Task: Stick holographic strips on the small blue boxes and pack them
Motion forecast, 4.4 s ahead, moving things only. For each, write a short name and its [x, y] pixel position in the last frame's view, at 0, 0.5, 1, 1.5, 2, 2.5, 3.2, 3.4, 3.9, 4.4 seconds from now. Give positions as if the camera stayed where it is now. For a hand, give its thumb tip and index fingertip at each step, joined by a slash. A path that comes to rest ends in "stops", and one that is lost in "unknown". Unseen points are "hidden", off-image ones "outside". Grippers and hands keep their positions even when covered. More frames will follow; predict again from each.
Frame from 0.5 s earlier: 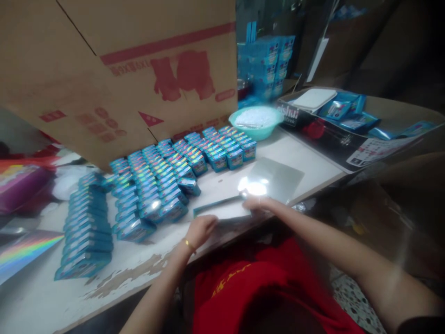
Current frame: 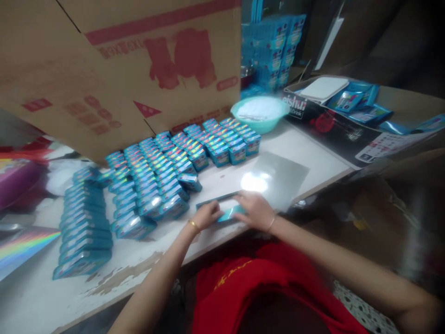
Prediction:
bunch of small blue boxes: [189, 176] [189, 176] [189, 176] [189, 176] [189, 173] [199, 168] [219, 184] stops
bunch of small blue boxes: [197, 155] [197, 155] [197, 155] [197, 155] [197, 155] [197, 155] [197, 155] [197, 155] [199, 156] [202, 212]
left hand: [223, 212]/[218, 214] [213, 223]/[215, 224] [217, 227]/[218, 229] [198, 186]/[187, 156] [197, 184]/[186, 156] [203, 182]/[188, 149] [222, 180]/[220, 157] [208, 159]/[196, 139] [205, 160]/[196, 137] [212, 232]/[186, 185]
right hand: [233, 212]/[234, 199] [238, 214]/[236, 215] [234, 216]/[236, 215] [226, 217]/[245, 196] [235, 212]/[235, 191] [235, 214]/[233, 192] stops

